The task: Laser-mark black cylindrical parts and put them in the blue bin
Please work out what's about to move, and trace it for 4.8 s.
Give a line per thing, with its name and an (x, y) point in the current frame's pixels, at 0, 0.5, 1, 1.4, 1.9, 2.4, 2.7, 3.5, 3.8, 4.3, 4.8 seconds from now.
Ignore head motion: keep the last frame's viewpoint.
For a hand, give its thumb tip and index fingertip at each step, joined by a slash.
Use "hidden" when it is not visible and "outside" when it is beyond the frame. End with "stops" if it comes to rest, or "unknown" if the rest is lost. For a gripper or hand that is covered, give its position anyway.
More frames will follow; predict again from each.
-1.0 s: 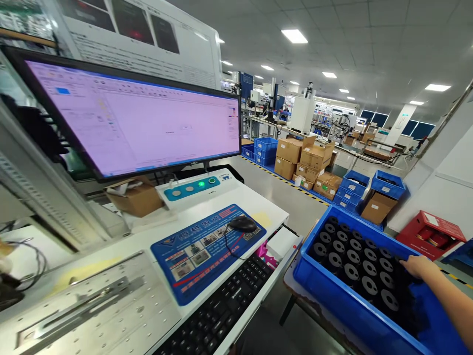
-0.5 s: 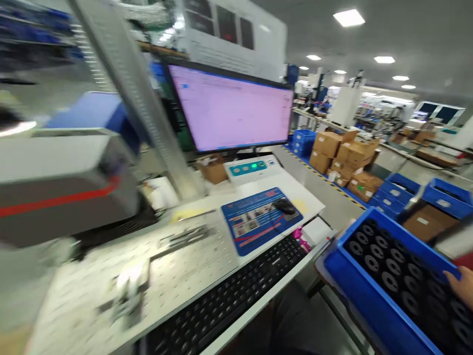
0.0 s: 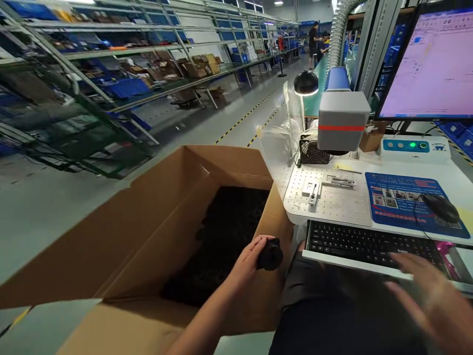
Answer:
black cylindrical part: (270, 254) (292, 254) (338, 194) (324, 184) (323, 184) (324, 184) (324, 184) (320, 186) stops
left hand: (260, 238)/(268, 240) (295, 268)/(288, 251) (264, 244)/(253, 231) (259, 240)/(250, 231) (258, 233)/(253, 230) stops

